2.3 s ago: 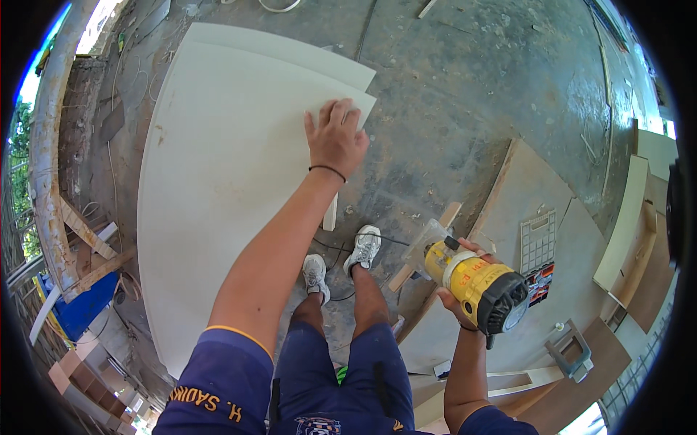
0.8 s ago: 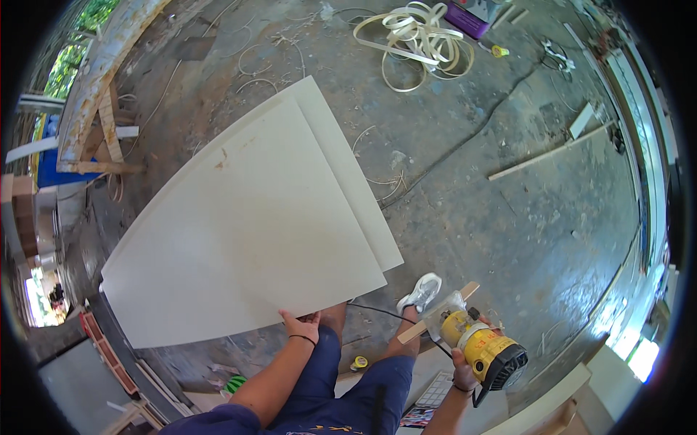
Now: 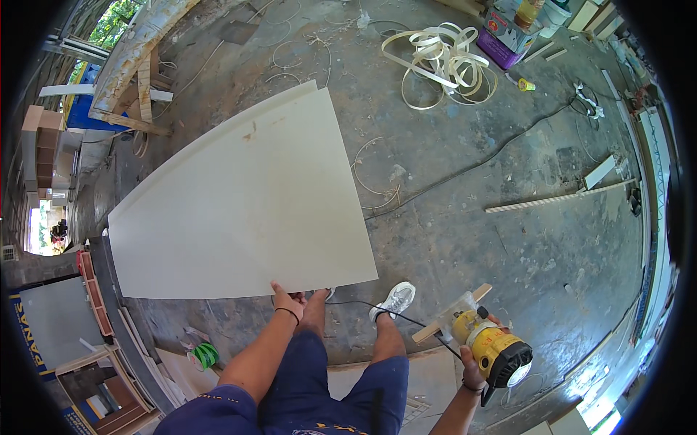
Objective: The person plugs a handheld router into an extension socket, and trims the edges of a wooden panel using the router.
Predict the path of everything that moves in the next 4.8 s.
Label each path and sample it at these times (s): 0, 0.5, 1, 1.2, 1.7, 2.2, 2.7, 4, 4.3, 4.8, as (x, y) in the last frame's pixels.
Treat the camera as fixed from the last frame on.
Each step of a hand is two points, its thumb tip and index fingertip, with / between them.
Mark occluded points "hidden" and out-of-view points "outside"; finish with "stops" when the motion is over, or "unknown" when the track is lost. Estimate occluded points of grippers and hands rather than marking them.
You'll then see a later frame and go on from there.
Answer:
yellow and black handheld router: (489, 346) (510, 321) (473, 240) (441, 211) (394, 211) (387, 202) (388, 207) (399, 254) (399, 272) (395, 303)
large off-white wooden panel sheet: (251, 212) (251, 207) (265, 223) stops
left hand: (270, 281)/(293, 285) (292, 279)/(296, 289) (365, 279)/(337, 254) (374, 266)/(347, 241) (368, 272)/(348, 246) (363, 244)/(353, 226) (368, 240)/(361, 222) (352, 279)/(335, 242) stops
right hand: (462, 349)/(502, 326) (480, 334)/(522, 296) (440, 269)/(466, 207) (421, 237)/(422, 185) (386, 223)/(375, 201) (382, 236)/(369, 207) (383, 238)/(369, 199) (390, 280)/(376, 242) (388, 283)/(379, 258) (390, 309)/(380, 285)

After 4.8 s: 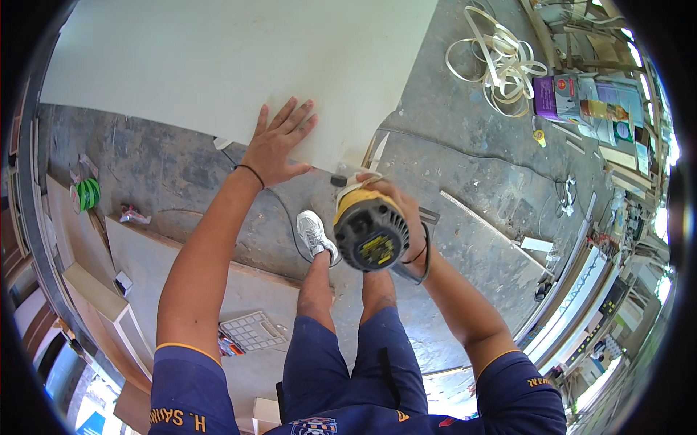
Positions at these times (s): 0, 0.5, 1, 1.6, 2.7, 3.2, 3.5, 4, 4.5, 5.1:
yellow and black handheld router: (368, 224) (408, 263) (407, 168) (407, 133) (386, 228) (363, 216) (372, 191) (398, 132) (398, 125) (410, 91)
left hand: (303, 165)/(317, 116) (353, 162)/(349, 116) (297, 169)/(306, 139) (303, 166)/(308, 143) (317, 159)/(321, 143) (314, 152)/(323, 140) (314, 157)/(324, 143) (318, 126)/(280, 94) (319, 132)/(274, 96) (356, 115)/(348, 84)
right hand: (356, 227)/(363, 192) (394, 263)/(407, 233) (399, 180)/(402, 139) (370, 168)/(376, 126) (379, 227)/(388, 193) (357, 215)/(363, 181) (365, 188)/(371, 157) (378, 150)/(384, 112) (379, 132)/(386, 101) (394, 105)/(400, 68)

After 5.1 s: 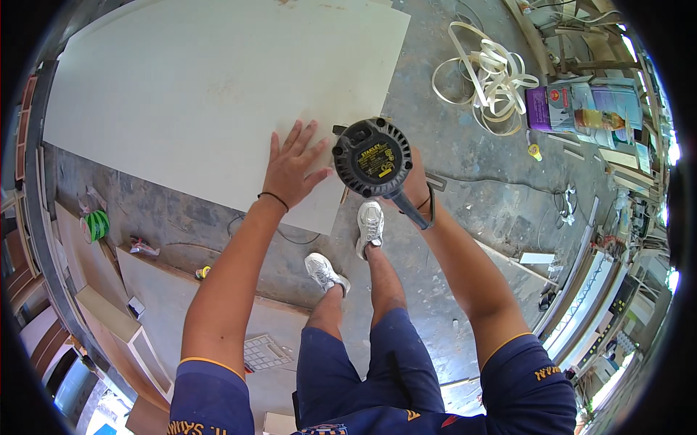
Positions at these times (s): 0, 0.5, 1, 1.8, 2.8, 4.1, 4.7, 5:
yellow and black handheld router: (371, 158) (374, 142) (385, 111) (397, 51) outside (464, 37) (407, 59) (422, 22)
left hand: (330, 173)/(322, 141) (329, 161)/(313, 133) (328, 164)/(313, 135) (323, 169)/(310, 141) (325, 175)/(312, 148) (317, 179)/(303, 150) (325, 180)/(311, 153) (328, 182)/(315, 155)
right hand: (356, 174)/(361, 134) (361, 156)/(367, 117) (367, 131)/(373, 91) (372, 80)/(381, 48) (394, 15)/outside (428, 55)/(439, 28) (391, 60)/(391, 43) (391, 45)/(396, 18)

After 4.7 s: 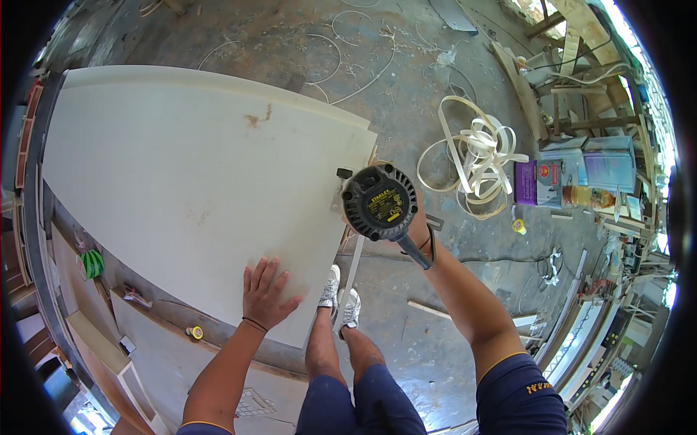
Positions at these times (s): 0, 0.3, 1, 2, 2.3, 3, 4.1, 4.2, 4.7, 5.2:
yellow and black handheld router: (378, 200) (399, 155) (453, 93) (395, 198) (386, 189) (358, 282) (313, 382) (328, 379) (374, 379) (405, 370)
left hand: (299, 297)/(286, 274) (301, 299)/(290, 276) (304, 299)/(293, 276) (259, 334)/(268, 329) (249, 317)/(257, 314) (255, 309)/(262, 308) (252, 312)/(253, 305) (273, 356)/(259, 333) (383, 404)/(381, 381) (412, 394)/(414, 373)
right hand: (359, 207)/(364, 176) (362, 187)/(372, 147) (415, 119)/(424, 96) (359, 229)/(368, 191) (352, 223)/(359, 194) (327, 302)/(331, 271) (306, 379)/(308, 365) (319, 375)/(323, 359) (360, 374)/(364, 358) (371, 364)/(383, 352)

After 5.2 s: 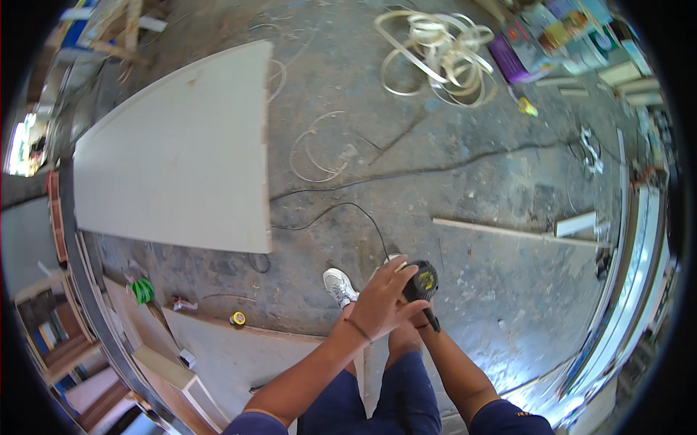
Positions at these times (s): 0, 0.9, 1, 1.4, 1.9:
yellow and black handheld router: (417, 282) (456, 249) (455, 251) (452, 251) (452, 243)
left hand: (424, 308)/(413, 272) (328, 386)/(312, 363) (328, 386)/(312, 363) (330, 387)/(313, 364) (331, 374)/(314, 352)
right hand: (384, 290)/(394, 272) (462, 239)/(451, 242) (461, 239)/(449, 244) (460, 242)/(448, 243) (444, 245)/(454, 244)

